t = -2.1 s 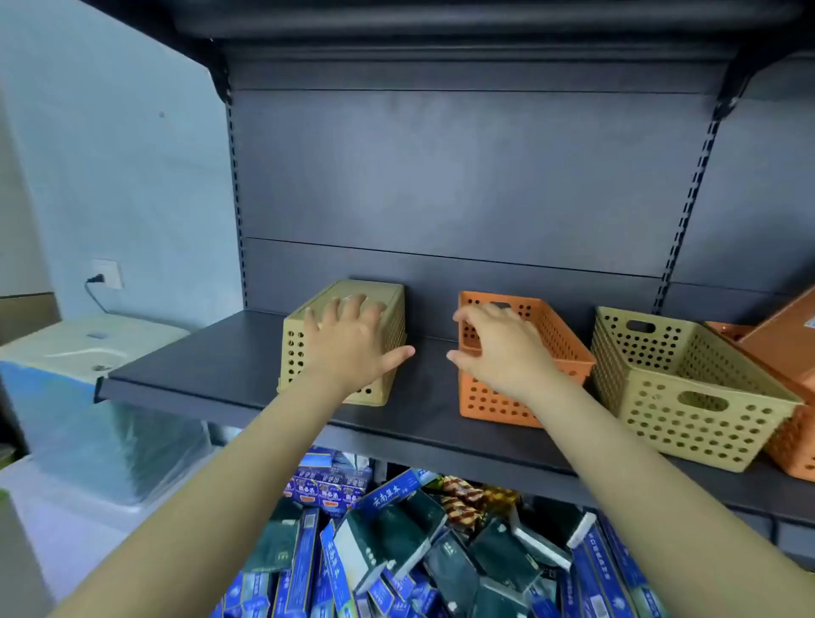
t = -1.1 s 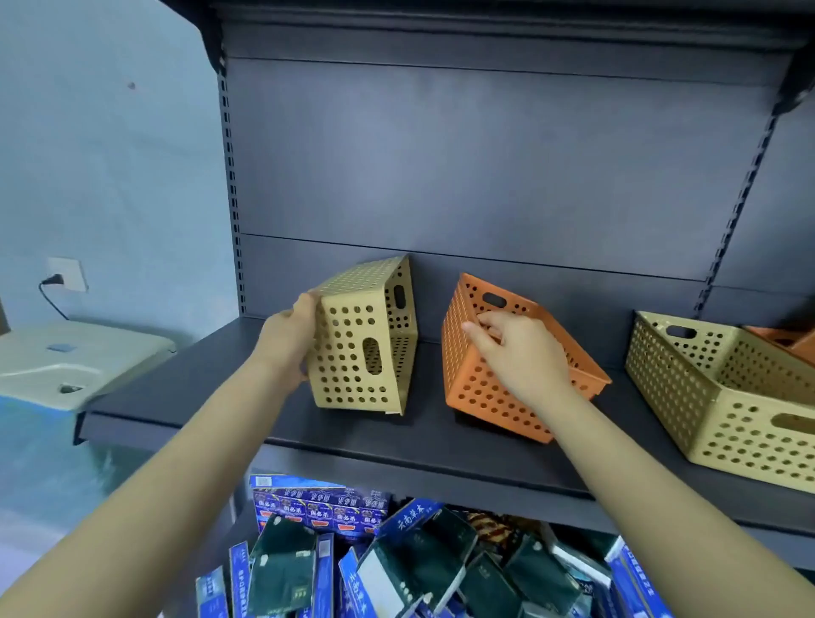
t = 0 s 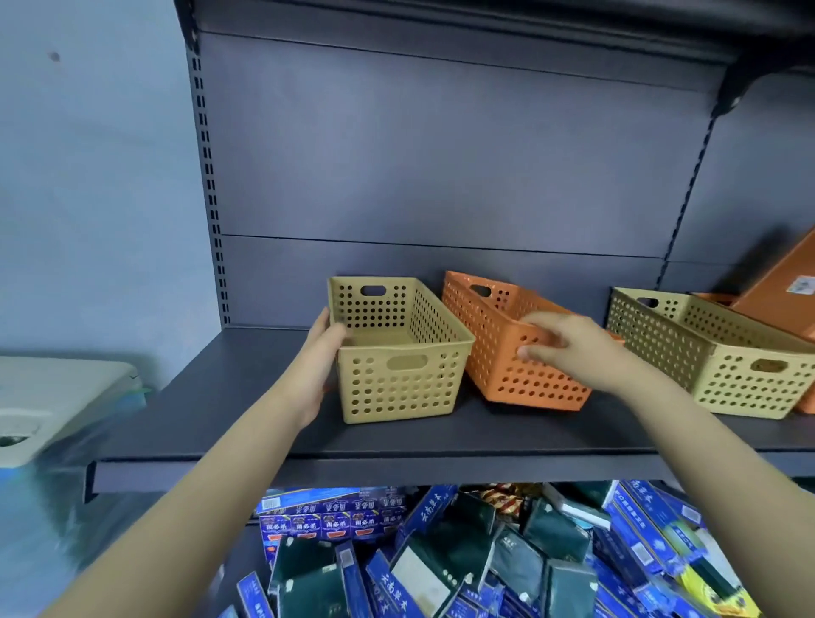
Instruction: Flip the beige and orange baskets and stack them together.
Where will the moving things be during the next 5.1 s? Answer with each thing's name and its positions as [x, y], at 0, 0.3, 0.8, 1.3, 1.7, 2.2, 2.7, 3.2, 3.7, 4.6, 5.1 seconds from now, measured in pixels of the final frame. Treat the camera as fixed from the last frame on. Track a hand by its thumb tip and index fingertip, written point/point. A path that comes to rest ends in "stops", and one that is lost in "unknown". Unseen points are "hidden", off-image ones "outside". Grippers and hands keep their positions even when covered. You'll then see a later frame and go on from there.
beige perforated basket: [397, 350] [390, 349] [404, 378] [404, 378] [416, 386] [521, 378] [645, 373] [661, 372] [642, 374] stops
orange perforated basket: [525, 342] [523, 274] [432, 272] [422, 312] [419, 325] [515, 324] [636, 325] [668, 325] [663, 331] [663, 331] [657, 338]
beige perforated basket: [707, 353] [707, 353] [707, 353] [707, 353] [707, 353] [707, 353] [707, 353] [729, 353] [773, 270] [640, 294] [632, 304]
left hand: [353, 331]/[366, 308] [336, 323]/[348, 303] [316, 307]/[355, 316] [312, 309]/[373, 316] [364, 309]/[403, 316] [473, 318]/[482, 326] [582, 317]/[621, 330] [653, 345]/[604, 325] [655, 346]/[605, 330] [629, 341]/[595, 317] [586, 337]/[582, 338]
right hand: [516, 354]/[509, 334] [494, 273]/[490, 235] [383, 275]/[373, 242] [370, 305]/[355, 265] [450, 321]/[461, 367] [588, 321]/[576, 309] [788, 359]/[765, 348] [780, 352]/[777, 365] outside [673, 263]/[659, 259] [721, 304]/[675, 307]

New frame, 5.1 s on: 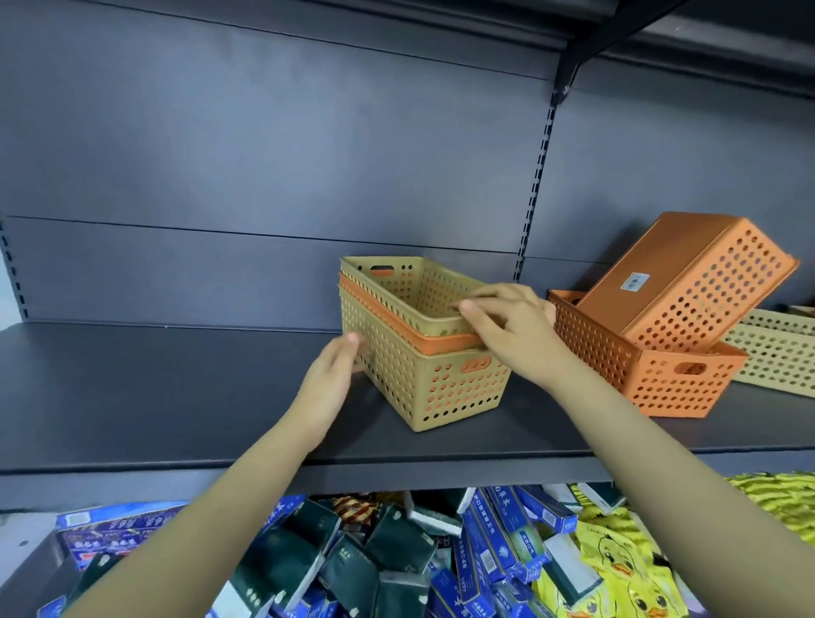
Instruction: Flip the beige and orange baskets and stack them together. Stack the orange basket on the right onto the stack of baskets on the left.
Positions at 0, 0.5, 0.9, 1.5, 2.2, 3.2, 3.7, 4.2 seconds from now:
beige perforated basket: [423, 367] [424, 363] [452, 355] [487, 354] [514, 355] stops
orange perforated basket: [420, 334] [427, 323] [459, 319] [498, 320] [534, 318] stops
beige perforated basket: [423, 298] [432, 293] [457, 291] [492, 290] [526, 298] stops
orange perforated basket: [688, 283] [688, 283] [688, 283] [668, 285] [662, 286] [554, 178] [519, 244] [516, 271]
left hand: [357, 333]/[371, 334] [399, 322]/[398, 288] [446, 323]/[443, 290] [581, 304]/[563, 305] [606, 299]/[582, 308] [460, 161]/[479, 178] [451, 232]/[439, 223] [447, 275]/[435, 265]
right hand: [464, 296]/[446, 300] [489, 321]/[512, 333] [560, 292]/[571, 268] [711, 248]/[753, 231] [721, 226]/[752, 224] [674, 219]/[672, 177] [603, 259]/[603, 235] [590, 281]/[587, 262]

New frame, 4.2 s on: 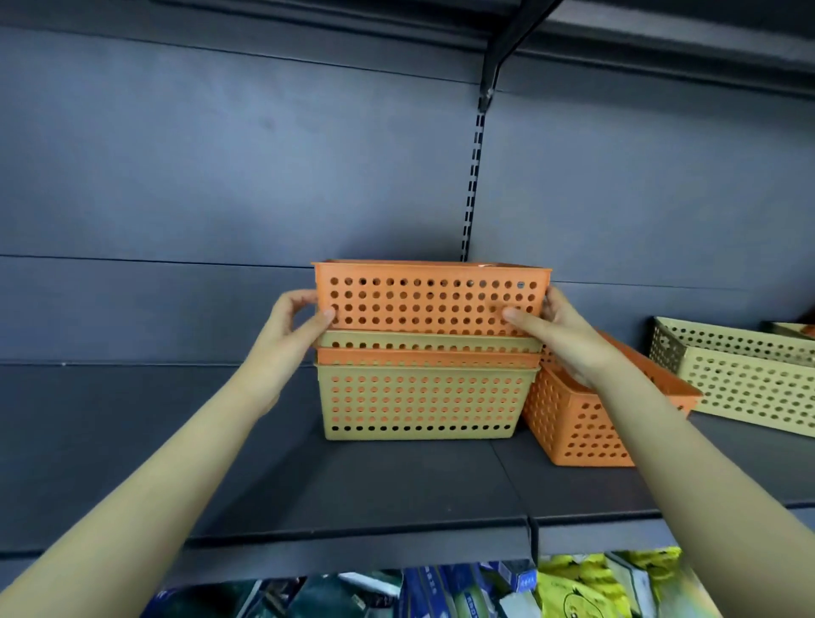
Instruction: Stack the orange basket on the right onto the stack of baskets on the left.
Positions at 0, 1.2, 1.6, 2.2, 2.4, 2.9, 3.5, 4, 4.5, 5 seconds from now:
beige perforated basket: [424, 399] [419, 396] [421, 396] [440, 413] [440, 413] [440, 413] [440, 413] [445, 416] [520, 410] [594, 391]
orange perforated basket: [427, 358] [433, 356] [443, 357] [445, 370] [445, 370] [445, 370] [445, 370] [452, 371] [528, 367] [598, 353]
beige perforated basket: [427, 342] [441, 340] [450, 341] [447, 353] [447, 353] [447, 353] [447, 353] [455, 354] [528, 352] [598, 339]
orange perforated basket: [430, 298] [422, 310] [425, 311] [451, 328] [451, 328] [451, 328] [451, 328] [455, 337] [532, 335] [605, 324]
orange perforated basket: [599, 410] [609, 388] [639, 387] [579, 243] [499, 226] [456, 263] [457, 295] [454, 302] [524, 304] [619, 299]
left hand: [332, 308]/[327, 296] [463, 319]/[435, 318] [459, 315]/[426, 327] [469, 328]/[424, 341] [434, 288]/[422, 278] [370, 260]/[338, 202] [355, 272]/[363, 273] [413, 292]/[372, 319] [509, 295]/[468, 325] [581, 290]/[545, 319]
right hand: [502, 311]/[511, 287] [583, 374]/[635, 423] [612, 370]/[652, 404] [653, 244]/[670, 273] [572, 227]/[578, 242] [537, 267]/[523, 265] [550, 301]/[551, 305] [517, 296]/[563, 335] [594, 292]/[634, 325] [749, 324]/[725, 313]

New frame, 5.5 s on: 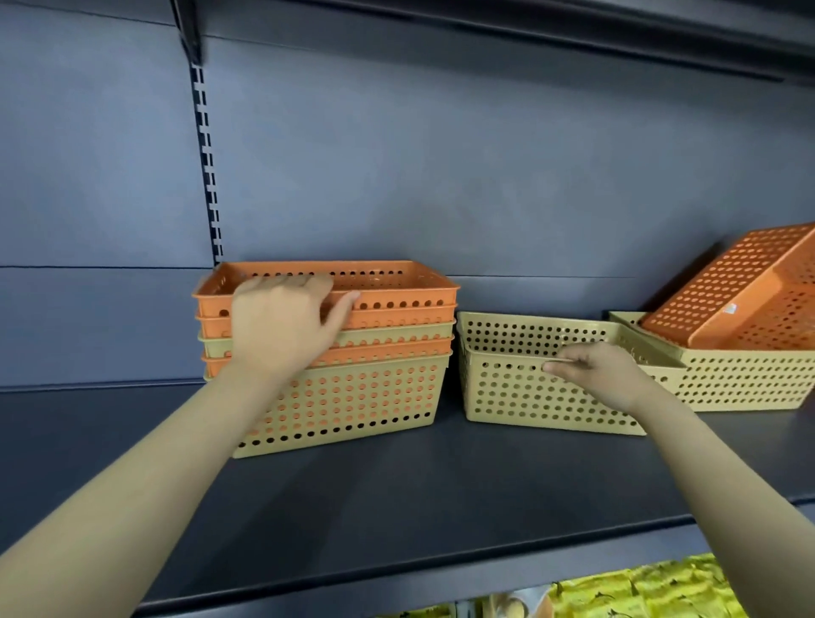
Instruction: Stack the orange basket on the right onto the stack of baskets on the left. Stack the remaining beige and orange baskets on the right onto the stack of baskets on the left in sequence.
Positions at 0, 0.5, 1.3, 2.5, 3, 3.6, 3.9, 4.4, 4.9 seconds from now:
beige perforated basket: [334, 400] [334, 400] [334, 400] [334, 400] [334, 400] [449, 411] [512, 402] stops
orange perforated basket: [337, 354] [337, 354] [337, 354] [337, 354] [337, 354] [455, 366] [516, 358] stops
beige perforated basket: [341, 338] [341, 338] [341, 338] [341, 338] [341, 338] [457, 348] [517, 342] stops
orange perforated basket: [341, 319] [341, 319] [341, 319] [341, 319] [341, 319] [459, 330] [520, 324] stops
orange perforated basket: [331, 289] [331, 289] [331, 289] [331, 289] [331, 289] [460, 311] [526, 305] stops
beige perforated basket: [567, 373] [570, 285] [338, 228] [353, 249] [356, 278] [461, 279] [520, 276] [527, 284] [527, 284]
orange perforated basket: [741, 291] [741, 291] [741, 291] [741, 291] [741, 291] [741, 291] [741, 291] [741, 291] [751, 275]
left hand: [355, 286]/[318, 305] [359, 291]/[318, 316] [206, 209]/[161, 129] [188, 182]/[201, 188] [202, 244]/[222, 251] [353, 253]/[355, 250] [460, 256]/[457, 251] [621, 282]/[588, 291] [629, 275]/[600, 293]
right hand: [540, 366]/[558, 378] [585, 256]/[583, 277] [300, 210]/[312, 223] [420, 188]/[436, 183] [403, 247]/[409, 256] [523, 254]/[517, 263] [617, 236]/[597, 252] [733, 275]/[794, 260] [725, 259]/[719, 279]

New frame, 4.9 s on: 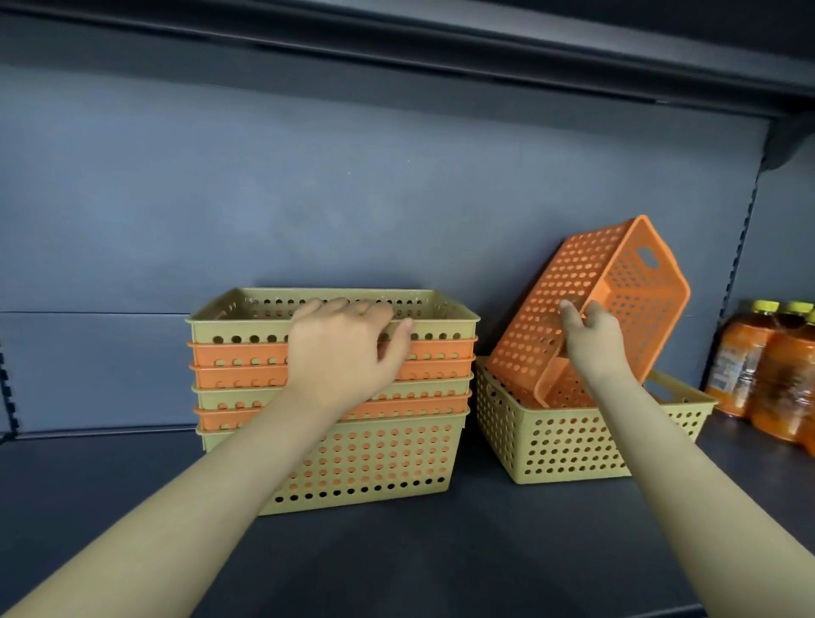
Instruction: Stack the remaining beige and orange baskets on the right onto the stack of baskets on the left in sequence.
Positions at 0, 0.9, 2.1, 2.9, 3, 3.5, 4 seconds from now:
orange perforated basket: [592, 316] [301, 206] [332, 294] [404, 302] stops
beige perforated basket: [586, 427] [586, 427] [586, 427] [599, 418] [613, 415] [661, 267] [476, 230]
left hand: [402, 319]/[377, 340] [231, 193]/[235, 180] [318, 285]/[309, 293] [479, 296]/[456, 303] [480, 295]/[455, 304] [475, 291]/[460, 267] [370, 216]/[300, 114]
right hand: [565, 298]/[564, 320] [384, 211]/[391, 204] [454, 277]/[453, 263] [623, 407]/[632, 426] [623, 390]/[636, 407] [657, 198]/[671, 219] [429, 156]/[471, 193]

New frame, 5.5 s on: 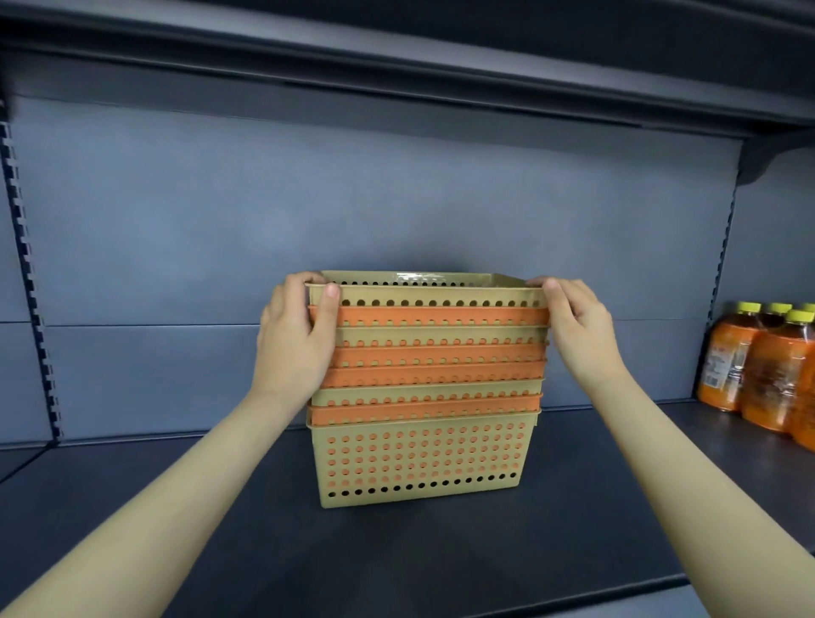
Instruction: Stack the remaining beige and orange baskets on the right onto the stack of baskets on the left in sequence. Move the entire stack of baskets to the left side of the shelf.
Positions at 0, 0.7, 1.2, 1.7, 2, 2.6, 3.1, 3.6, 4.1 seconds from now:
beige perforated basket: [423, 457] [336, 480] [289, 504] outside outside outside outside outside outside
orange perforated basket: [425, 409] [342, 442] [284, 450] outside outside outside outside outside outside
beige perforated basket: [427, 391] [343, 420] [282, 426] outside outside outside outside outside outside
orange perforated basket: [428, 373] [341, 396] [280, 402] outside outside outside outside outside outside
orange perforated basket: [429, 354] [346, 374] [282, 378] outside outside outside outside outside outside
beige perforated basket: [429, 335] [351, 349] [284, 355] outside outside outside outside outside outside
orange perforated basket: [430, 315] [379, 326] [306, 330] outside outside outside outside outside outside
beige perforated basket: [430, 289] [416, 301] [323, 299] outside outside outside outside outside outside
left hand: [330, 283]/[327, 283] [480, 428]/[349, 380] [289, 460]/[236, 418] outside outside unknown
right hand: [552, 280]/[525, 281] [499, 360]/[476, 342] [402, 375]/[346, 391] outside outside outside outside outside outside

